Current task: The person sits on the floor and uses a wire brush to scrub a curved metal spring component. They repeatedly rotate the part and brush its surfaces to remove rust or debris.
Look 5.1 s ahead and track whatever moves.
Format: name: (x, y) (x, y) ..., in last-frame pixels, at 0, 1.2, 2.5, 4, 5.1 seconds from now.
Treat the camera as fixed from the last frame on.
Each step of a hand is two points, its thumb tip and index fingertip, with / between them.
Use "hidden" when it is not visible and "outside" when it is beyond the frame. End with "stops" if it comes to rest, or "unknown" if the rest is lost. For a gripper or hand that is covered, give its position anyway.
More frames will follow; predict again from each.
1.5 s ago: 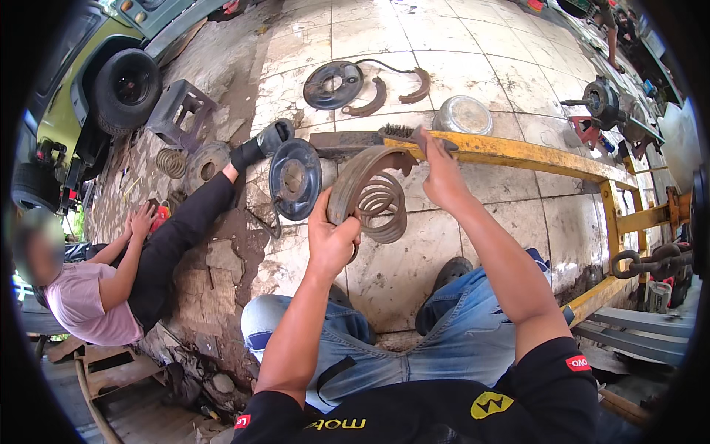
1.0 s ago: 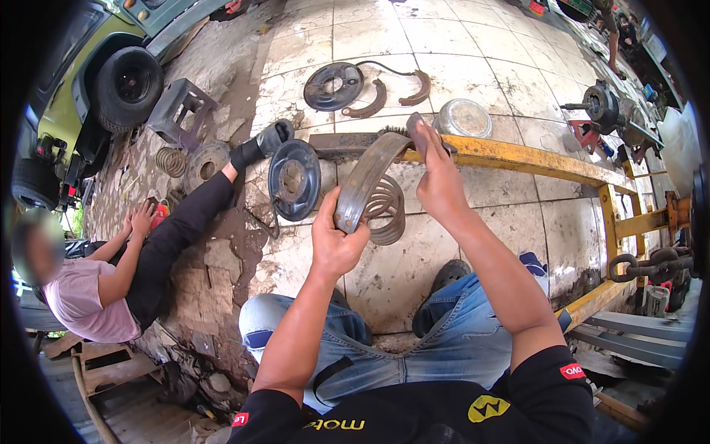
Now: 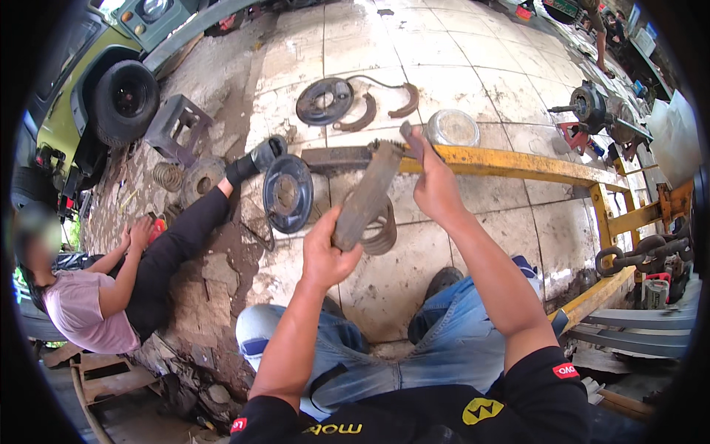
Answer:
rusty curved brake shoe: (368, 193) (342, 162) (380, 216) (413, 197) (343, 219)
piece of sandpaper: (410, 139) (428, 135) (373, 164) (452, 133) (348, 193)
left hand: (353, 238)/(342, 203) (327, 223)/(334, 222) (350, 249)/(361, 233) (321, 205)/(337, 198) (311, 184)/(327, 212)
right hand: (425, 179)/(413, 131) (440, 174)/(432, 127) (418, 187)/(378, 164) (439, 144)/(433, 132) (369, 215)/(350, 197)

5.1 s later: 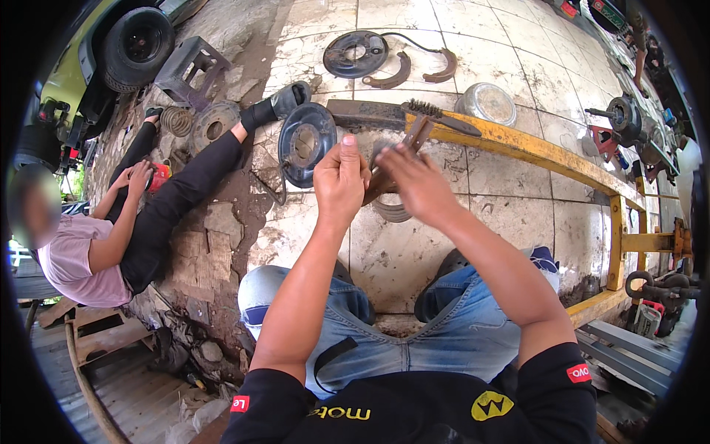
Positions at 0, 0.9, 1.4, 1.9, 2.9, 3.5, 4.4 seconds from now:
piece of sandpaper: (383, 152) (390, 152) (386, 156) (407, 140) (384, 159) (439, 131) (379, 162)
left hand: (348, 136)/(361, 170) (362, 133)/(373, 166) (346, 130)/(362, 164) (334, 129)/(353, 161) (319, 129)/(335, 157) (311, 133)/(331, 155) (324, 135)/(344, 162)
right hand: (402, 179)/(384, 156) (415, 173)/(390, 155) (411, 177)/(388, 154) (416, 172)/(394, 150) (414, 171)/(388, 154) (457, 118)/(435, 115) (398, 190)/(373, 171)

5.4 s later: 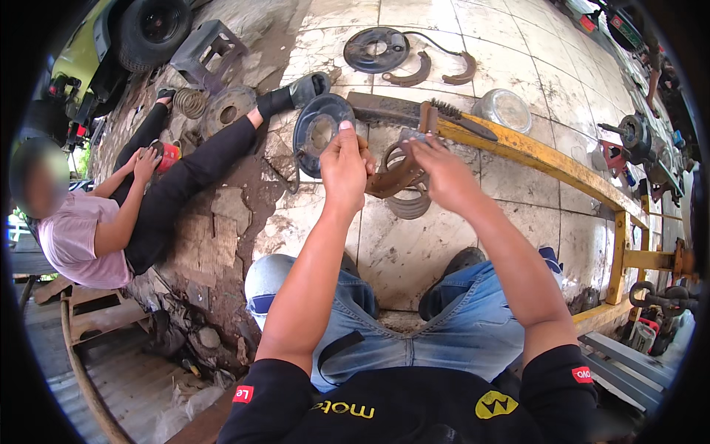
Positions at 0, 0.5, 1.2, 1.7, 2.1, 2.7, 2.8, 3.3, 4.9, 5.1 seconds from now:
rusty curved brake shoe: (394, 180) (395, 181) (399, 179) (400, 176) (393, 183) (398, 180) (387, 183) (403, 177) (411, 168) (407, 178)
piece of sandpaper: (410, 139) (403, 144) (416, 128) (419, 136) (397, 147) (411, 135) (394, 157) (415, 137) (432, 131) (419, 144)
left hand: (344, 120)/(362, 148) (351, 122)/(366, 151) (348, 120)/(367, 149) (345, 119)/(363, 148) (345, 121)/(364, 149) (341, 119)/(360, 145) (340, 119)/(359, 144) (350, 120)/(369, 146) (378, 129)/(391, 156) (377, 127)/(390, 155)
right hand: (429, 176)/(400, 151) (422, 168)/(403, 148) (430, 162)/(406, 141) (436, 163)/(415, 140) (419, 176)/(396, 152) (427, 172)/(402, 149) (421, 181)/(392, 160) (433, 168)/(410, 145) (444, 158)/(424, 137) (436, 169)/(414, 149)

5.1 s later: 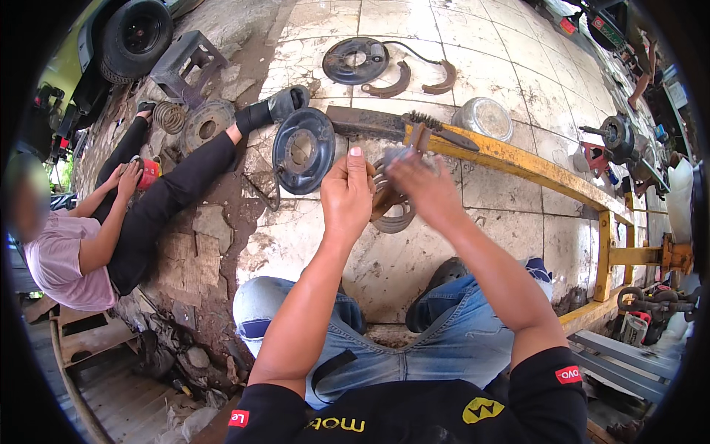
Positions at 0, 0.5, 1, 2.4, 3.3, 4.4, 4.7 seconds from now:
piece of sandpaper: (398, 160) (386, 163) (378, 173) (399, 154) (405, 150) (398, 159) (398, 156)
left hand: (356, 147)/(369, 175) (352, 146)/(367, 173) (350, 149)/(364, 176) (348, 146)/(364, 173) (351, 145)/(367, 173) (331, 139)/(354, 165) (325, 138)/(348, 163)
right hand: (416, 184)/(393, 165) (407, 195)/(383, 176) (400, 205)/(376, 182) (410, 179)/(391, 163) (416, 177)/(393, 156) (415, 185)/(393, 166) (416, 186)/(392, 168)

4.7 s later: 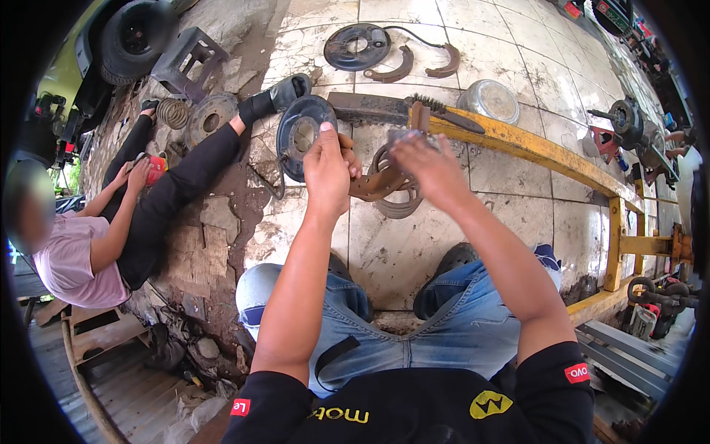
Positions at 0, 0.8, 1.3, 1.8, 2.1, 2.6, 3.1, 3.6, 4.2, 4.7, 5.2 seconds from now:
piece of sandpaper: (401, 140) (387, 152) (403, 152) (400, 163) (400, 166) (399, 177) hidden hidden hidden hidden hidden
right hand: (420, 170)/(395, 151) (415, 177)/(387, 156) (406, 180)/(401, 166) (418, 168)/(408, 162) (422, 170)/(409, 170) (419, 174)/(398, 168) (416, 177)/(402, 173) (416, 170)/(403, 169) (427, 162)/(414, 159) stops

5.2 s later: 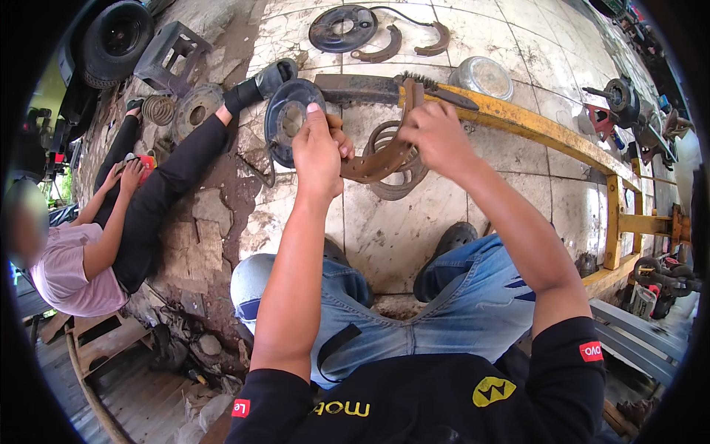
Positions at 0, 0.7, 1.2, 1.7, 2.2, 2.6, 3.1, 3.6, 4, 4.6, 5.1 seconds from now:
rusty curved brake shoe: (385, 160) (387, 159) (382, 162) (384, 161) (381, 163) (381, 162) (383, 162) (378, 165) (374, 166) (359, 168) (367, 167)
piece of sandpaper: hidden hidden hidden hidden hidden (404, 130) (395, 138) (397, 142) (392, 144) (377, 155) (392, 146)
right hand: (416, 141)/(402, 139) (429, 122)/(413, 119) (415, 145)/(401, 144) (428, 128)/(411, 122) (410, 141)/(394, 142) (409, 134)/(403, 123) (411, 139)/(411, 130) (417, 161)/(408, 151) (418, 157)/(412, 149) (387, 184)/(376, 157) (398, 178)/(385, 159)

